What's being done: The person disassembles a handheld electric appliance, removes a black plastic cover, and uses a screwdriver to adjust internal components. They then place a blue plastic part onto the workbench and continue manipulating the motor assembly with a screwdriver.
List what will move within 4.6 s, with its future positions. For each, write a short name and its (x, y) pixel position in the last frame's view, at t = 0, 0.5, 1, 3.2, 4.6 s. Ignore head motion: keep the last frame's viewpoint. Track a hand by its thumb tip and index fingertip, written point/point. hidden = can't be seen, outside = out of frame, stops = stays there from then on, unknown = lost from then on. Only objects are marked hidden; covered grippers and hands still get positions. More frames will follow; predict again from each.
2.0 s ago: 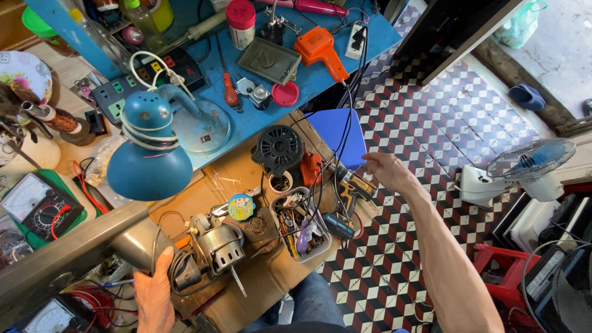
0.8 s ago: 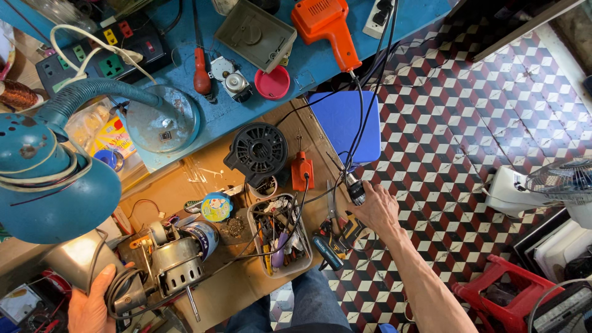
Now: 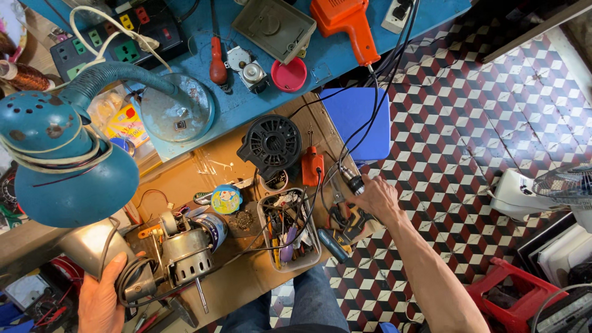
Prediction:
yellow and black cordless drill: (356, 215) (349, 188) stops
grey fan body with exposed motor: (109, 252) (110, 245) (113, 236) (117, 225) (83, 269)
black power cord with plug: (245, 252) (315, 213) (312, 192) (236, 331) outside
left hand: (119, 256)/(115, 241) (123, 252)/(123, 242) (120, 240)/(127, 231) (115, 236)/(132, 214) outside
right hand: (345, 199)/(365, 188) (325, 204)/(317, 205) (311, 162)/(309, 162) outside/(372, 327) (290, 289)/(288, 291)

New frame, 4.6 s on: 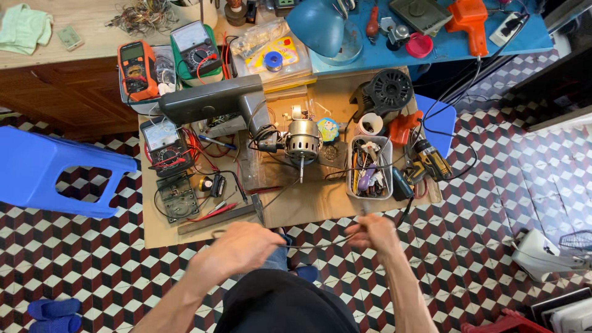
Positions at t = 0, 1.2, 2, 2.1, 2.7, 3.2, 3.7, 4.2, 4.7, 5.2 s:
purple-handled screwdriver: (365, 179) (365, 179) (363, 184) (363, 186) (299, 175) (235, 133) (242, 122) stops
black power cord with plug: (310, 246) (249, 197) stops
left hand: (272, 247)/(279, 244) (281, 129)/(279, 123) (251, 125)/(254, 136) (247, 136)/(250, 142) (268, 150)/(270, 138) (228, 132)/(228, 122) (231, 124)/(233, 117) stops
right hand: (362, 217)/(356, 223) (387, 206)/(382, 207) (366, 158)/(371, 170) (371, 162)/(371, 174) (340, 165)/(328, 170) (265, 123)/(254, 130) (295, 130)/(305, 128) (294, 134)/(322, 127) stops

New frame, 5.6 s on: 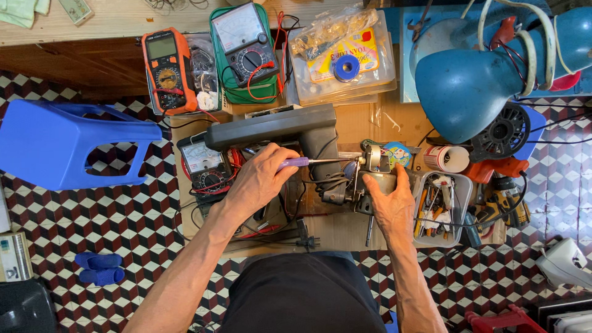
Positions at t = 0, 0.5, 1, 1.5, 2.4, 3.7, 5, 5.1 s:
purple-handled screwdriver: (307, 162) (307, 160) (308, 159) (309, 159) (308, 155) (309, 153) (307, 148) (305, 149)
left hand: (295, 169)/(297, 158) (296, 167)/(297, 157) (299, 166)/(298, 156) (299, 166)/(297, 157) (302, 164)/(299, 151) (302, 146)/(295, 159) (272, 130)/(287, 136) (269, 134)/(284, 129)
right hand: (366, 178)/(398, 164) (369, 177)/(401, 160) (370, 176)/(401, 159) (371, 176)/(400, 158) (372, 179)/(401, 156) stops

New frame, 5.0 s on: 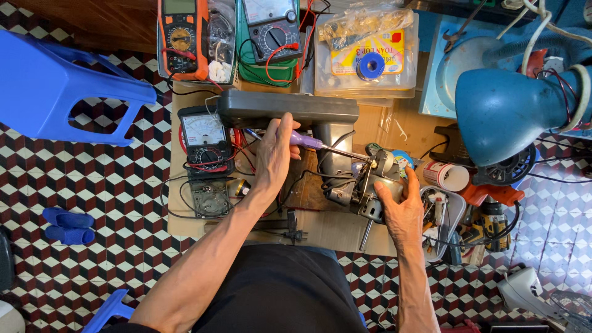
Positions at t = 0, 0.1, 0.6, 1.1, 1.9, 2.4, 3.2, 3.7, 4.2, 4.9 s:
grey fan body with exposed motor: (337, 161) (338, 161) (336, 164) (335, 166) (337, 166) (340, 167) (347, 171) (360, 176) (391, 192) (387, 194)
purple-handled screwdriver: (316, 144) (315, 146) (315, 146) (315, 147) (316, 148) (315, 146) (315, 146) (314, 145) (308, 156) (306, 157)
left hand: (285, 120)/(297, 128) (282, 124)/(296, 121) (279, 129)/(289, 113) (284, 134)/(287, 119) (286, 129)/(292, 129) (283, 128)/(290, 128) (277, 130)/(287, 123) (288, 122)/(285, 131) (283, 159)/(283, 137) (280, 150)/(281, 144)
right hand: (376, 185)/(408, 167) (376, 185)/(408, 166) (376, 185)/(408, 165) (376, 185)/(407, 167) (377, 184)/(406, 168) (378, 184)/(404, 168) (376, 186)/(403, 170) (376, 187)/(404, 172) (376, 194)/(401, 178) (376, 193)/(401, 177)

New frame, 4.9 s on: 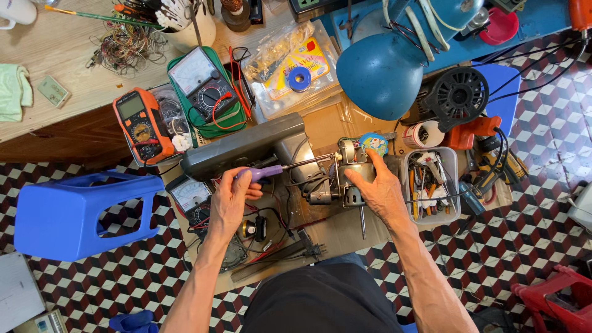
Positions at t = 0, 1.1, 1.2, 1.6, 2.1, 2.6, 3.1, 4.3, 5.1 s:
grey fan body with exposed motor: (302, 165) (299, 150) stops
purple-handled screwdriver: (275, 170) (271, 170) (270, 172) (296, 165) (250, 173) (250, 174) hidden (349, 167) (395, 129)
small metal screw: hidden hidden hidden hidden hidden hidden hidden (279, 171) (329, 185)
left hand: (246, 174)/(250, 169) (247, 150)/(248, 188) (243, 145)/(244, 193) (289, 159)/(277, 150) (321, 162)/(317, 158) (322, 164)/(317, 158) (315, 163)/(311, 158) (279, 181)/(275, 173) (333, 195)/(322, 189)
right hand: (348, 172)/(369, 149) (285, 167)/(269, 173) (285, 164)/(270, 166) (282, 159)/(274, 162) (296, 171)/(281, 164) (298, 168)/(285, 160) (283, 179)/(275, 181) (352, 182)/(362, 179) (392, 139)/(391, 119)

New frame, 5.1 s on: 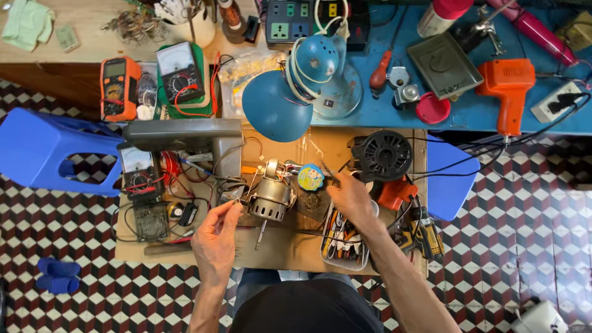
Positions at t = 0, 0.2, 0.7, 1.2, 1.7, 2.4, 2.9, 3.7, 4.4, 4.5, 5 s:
purple-handled screwdriver: (333, 178) (336, 183) (343, 198) (336, 227) (309, 228) (326, 224) (330, 243) (312, 237) (312, 246) (317, 246) (328, 224)
small round blue container with cartoon lid: (311, 178) (304, 176) (316, 177) (315, 203) (293, 200) (297, 211) (281, 207) (289, 210) (285, 215) (283, 216) (298, 201)
small metal screw: (239, 201) (241, 220) (285, 206) (304, 185) hidden hidden hidden hidden hidden hidden hidden
left hand: (236, 210)/(234, 202) (239, 233)/(238, 225) (283, 214)/(284, 208) (301, 187)/(306, 185) (284, 183)/(294, 182) (290, 180)/(304, 182) (273, 175)/(286, 174) (284, 185)/(296, 184) (278, 178)/(290, 178) (278, 179)/(289, 180) (279, 179)/(300, 178)
right hand: (327, 185)/(333, 168) (310, 189)/(310, 156) (319, 185)/(325, 172) (324, 198)/(323, 186) (298, 196)/(298, 188) (323, 186)/(312, 188) (322, 206)/(317, 201) (288, 216)/(300, 194) (290, 225)/(296, 193) (306, 214)/(304, 198) (303, 216)/(321, 207)

